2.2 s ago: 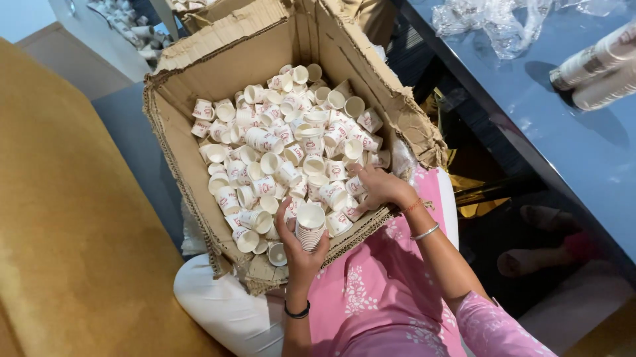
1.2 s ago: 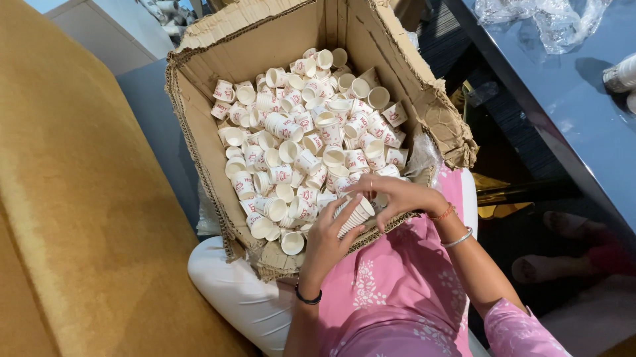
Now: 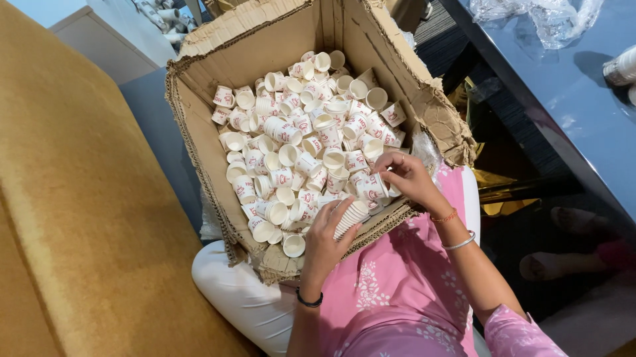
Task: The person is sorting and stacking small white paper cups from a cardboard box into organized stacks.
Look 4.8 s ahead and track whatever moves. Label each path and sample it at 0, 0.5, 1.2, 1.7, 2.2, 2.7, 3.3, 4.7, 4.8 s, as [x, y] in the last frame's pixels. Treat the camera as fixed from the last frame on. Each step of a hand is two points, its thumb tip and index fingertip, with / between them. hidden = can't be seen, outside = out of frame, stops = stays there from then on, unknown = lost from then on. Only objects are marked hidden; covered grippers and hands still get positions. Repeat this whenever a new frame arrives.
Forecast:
white paper cup with red print: hidden [382, 177] [380, 190] hidden hidden hidden hidden hidden hidden
left hand: [359, 226]/[350, 196] [355, 224]/[346, 196] [358, 225]/[348, 196] [364, 232]/[360, 199] [362, 230]/[356, 197] [362, 231]/[356, 200] [363, 232]/[347, 208] [368, 237]/[346, 213] [368, 237]/[346, 214]
right hand: [379, 176]/[376, 173] [381, 175]/[383, 168] [384, 176]/[379, 174] [370, 195]/[369, 186] [370, 215]/[373, 196] [372, 221]/[359, 199] [376, 228]/[359, 207] [381, 231]/[356, 216] [381, 230]/[356, 215]

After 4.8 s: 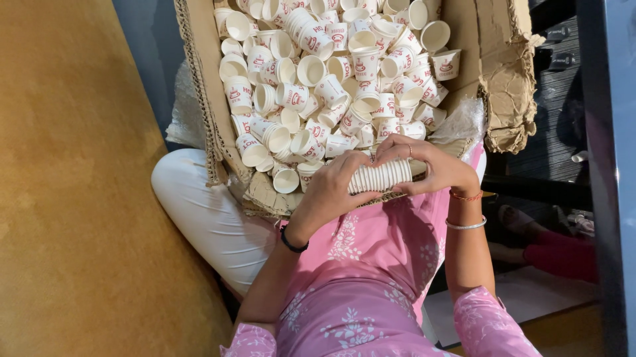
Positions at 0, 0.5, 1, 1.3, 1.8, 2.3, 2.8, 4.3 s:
stack of white paper cups: [377, 177] [376, 175] [374, 167] [373, 167] [362, 164] [332, 138] [356, 152] [486, 152]
white paper cup with red print: hidden hidden hidden hidden hidden [376, 99] [407, 130] hidden
left hand: [379, 196]/[365, 163] [381, 195]/[364, 163] [378, 191]/[361, 160] [380, 197]/[363, 147] [369, 181]/[351, 133] [353, 159]/[326, 132] [359, 171]/[349, 135] [312, 113]/[260, 74]
right hand: [399, 194]/[377, 169] [398, 189]/[379, 165] [396, 183]/[383, 154] [393, 180]/[396, 146] [369, 187]/[380, 130] [388, 90]/[385, 83] [418, 117]/[412, 107] [517, 155]/[498, 119]

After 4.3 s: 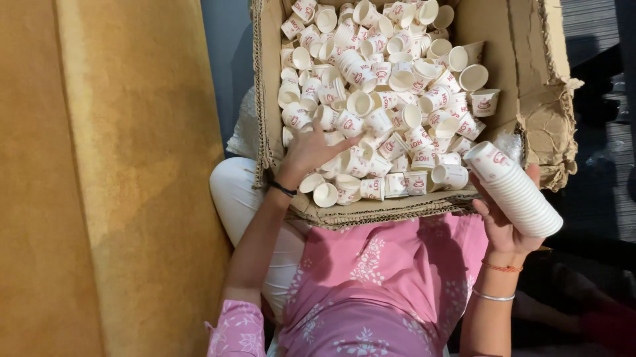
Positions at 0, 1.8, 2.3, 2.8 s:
right hand: [544, 194]/[525, 160] outside outside outside

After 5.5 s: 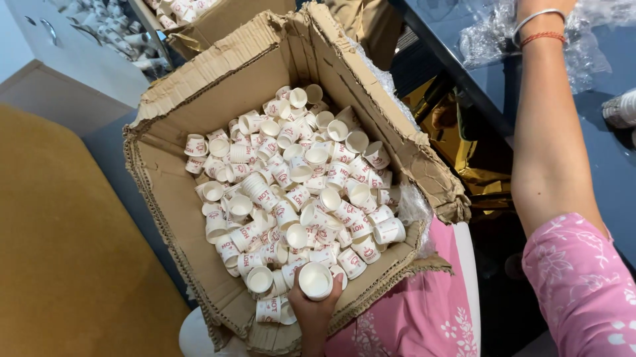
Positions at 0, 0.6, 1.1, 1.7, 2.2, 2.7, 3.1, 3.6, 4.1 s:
second stack of white paper cups: [316, 282] [319, 272] [331, 274] [331, 276] [330, 269] [330, 264] [352, 265] [386, 233] [392, 244]
crumpled clear plastic sleeves: [594, 45] [594, 45] [594, 45] [594, 45] [524, 52] [250, 235] [265, 215] stops
single clear plastic sleeve: hidden hidden hidden hidden hidden hidden hidden [265, 166] [309, 172]
left hand: [341, 278]/[323, 272] [339, 272]/[322, 264] [345, 278]/[327, 264] [348, 278]/[329, 262] [348, 272]/[329, 258] [346, 266]/[324, 256] [371, 275]/[346, 252] [262, 182]/[261, 158] [306, 188]/[301, 184]

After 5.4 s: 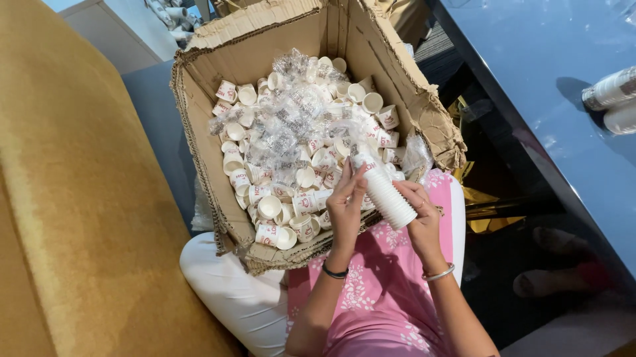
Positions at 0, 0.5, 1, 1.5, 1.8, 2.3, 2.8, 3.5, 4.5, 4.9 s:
second stack of white paper cups: [384, 192] [376, 189] [372, 179] [389, 184] [388, 186] [383, 186] outside [583, 113] hidden hidden
bunch of clear printed plastic sleeves: [286, 119] [286, 119] [286, 119] [286, 119] [286, 119] [286, 119] [286, 119] [273, 107] [271, 102] [271, 102]
crumpled clear plastic sleeves: [313, 107] [313, 107] [313, 107] [313, 107] [313, 107] [313, 107] [313, 107] [294, 98] hidden hidden
single clear plastic sleeve: [358, 151] [369, 175] [370, 178] [387, 186] [387, 186] [381, 182] outside [584, 112] hidden hidden
left hand: [366, 182]/[366, 167] [395, 221]/[396, 204] [370, 214]/[368, 195] [376, 209]/[373, 185] [376, 212]/[373, 192] [379, 218]/[385, 200] [340, 222]/[330, 193] [301, 146]/[288, 117] [299, 162]/[294, 165] [294, 165]/[284, 187]
right hand: [393, 209]/[392, 186] [383, 200]/[407, 172] [392, 193]/[400, 188] [394, 234]/[391, 222] [391, 211]/[405, 196] [404, 213]/[407, 184] [571, 144]/outside [568, 156]/[620, 163] [332, 149]/[327, 137] [334, 163]/[337, 161]

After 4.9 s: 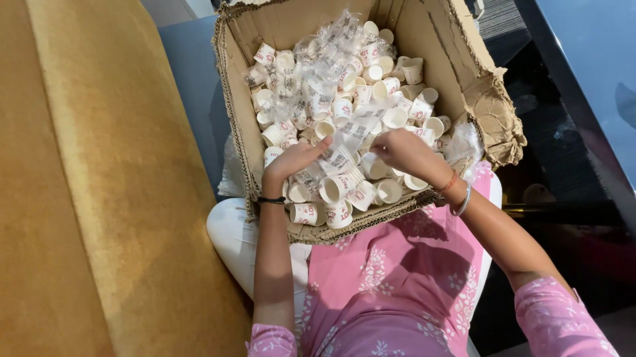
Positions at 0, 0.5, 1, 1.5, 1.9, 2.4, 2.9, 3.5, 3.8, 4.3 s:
short stack of white paper cups: hidden [359, 179] [380, 185] [389, 187] [380, 199] [378, 200] [375, 201] [370, 205] [359, 202] [363, 207]
left hand: [328, 143]/[312, 164] [323, 148]/[313, 167] [370, 209]/[361, 167] [364, 197]/[359, 175] [372, 212]/[381, 180] [378, 212]/[374, 180] [383, 215]/[373, 181] [383, 218]/[371, 190] [373, 208]/[361, 184] [379, 213]/[367, 186]
right hand: [374, 148]/[376, 145] [360, 181]/[349, 172] [399, 178]/[392, 171] [395, 183]/[393, 177] [391, 189]/[383, 184] [388, 189]/[383, 184] [387, 191]/[382, 187] [389, 194]/[383, 191] [398, 181]/[390, 172] [376, 198]/[376, 192]

